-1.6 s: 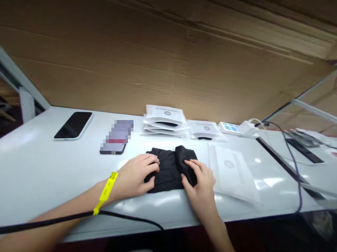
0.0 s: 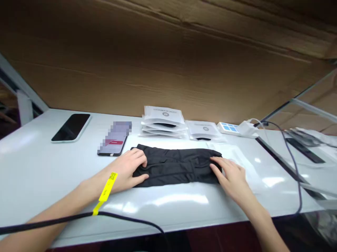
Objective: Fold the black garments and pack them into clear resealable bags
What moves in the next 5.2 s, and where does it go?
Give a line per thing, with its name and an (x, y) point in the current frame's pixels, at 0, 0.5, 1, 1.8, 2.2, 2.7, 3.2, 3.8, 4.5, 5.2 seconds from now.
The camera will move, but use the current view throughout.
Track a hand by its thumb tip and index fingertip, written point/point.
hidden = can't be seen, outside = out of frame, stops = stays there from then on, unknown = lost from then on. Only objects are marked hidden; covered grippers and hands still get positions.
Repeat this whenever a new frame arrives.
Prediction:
black garment: (176, 166) (173, 166) (168, 177) (168, 177) (168, 170) (169, 178) (169, 164) (177, 163) (166, 158) (170, 164)
right hand: (213, 164)/(209, 160) (194, 176)/(192, 157) (211, 168)/(207, 163) (210, 147)/(208, 150) (208, 137)/(204, 134) (213, 178)/(209, 175) (196, 173)/(194, 174) (214, 161)/(215, 152) (183, 161)/(177, 145) (196, 160)/(193, 155)

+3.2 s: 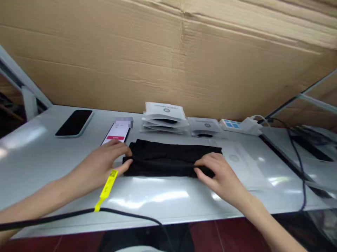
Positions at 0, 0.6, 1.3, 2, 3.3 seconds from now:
black garment: (170, 159) (178, 158) (167, 152) (170, 159) (166, 157)
left hand: (130, 161)/(129, 161) (181, 176)/(190, 162) (166, 155)/(163, 168) (175, 150)/(174, 140) (162, 161)/(166, 145)
right hand: (197, 168)/(194, 169) (215, 157)/(217, 148) (183, 156)/(177, 139) (197, 156)/(193, 150) (177, 165)/(175, 153)

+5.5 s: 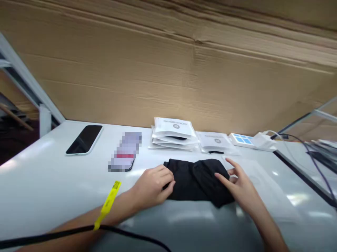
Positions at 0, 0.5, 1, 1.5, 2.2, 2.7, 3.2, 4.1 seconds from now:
black garment: (197, 181) (185, 178) (182, 174) (180, 175) (180, 181) (181, 186) (185, 191) (169, 191)
left hand: (173, 181)/(174, 185) (166, 169)/(166, 177) (168, 175)/(169, 176) (169, 167)/(167, 173) (170, 171)/(166, 177) (171, 175)/(173, 175) (177, 187)/(178, 164) (172, 170)/(173, 170)
right hand: (218, 170)/(224, 159) (201, 174)/(197, 163) (188, 190)/(184, 179) (182, 202)/(171, 190) (190, 178)/(192, 163) (190, 186)/(189, 171) (185, 187)/(181, 173) (243, 186)/(242, 187)

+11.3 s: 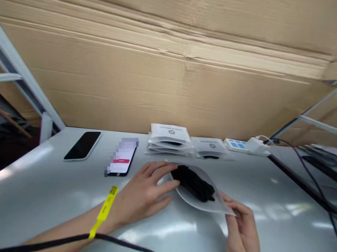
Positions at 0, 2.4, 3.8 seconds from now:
black garment: (194, 183) (172, 136) (172, 136)
frosted resealable bag with logo: (199, 186) (171, 129) (171, 129)
left hand: (168, 191)/(179, 183) (166, 163)/(166, 165) (158, 190)/(159, 195)

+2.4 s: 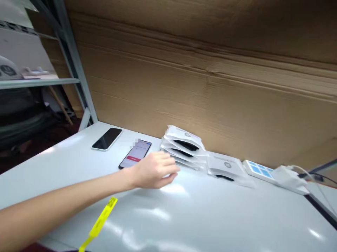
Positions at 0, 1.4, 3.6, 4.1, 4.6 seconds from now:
frosted bag with black garment inside: (228, 169) (225, 168) (175, 209) (177, 210) (175, 213)
left hand: (175, 171)/(175, 172) (163, 195)/(163, 201) (164, 195)/(162, 199) (165, 196)/(175, 186) (164, 193)/(172, 186)

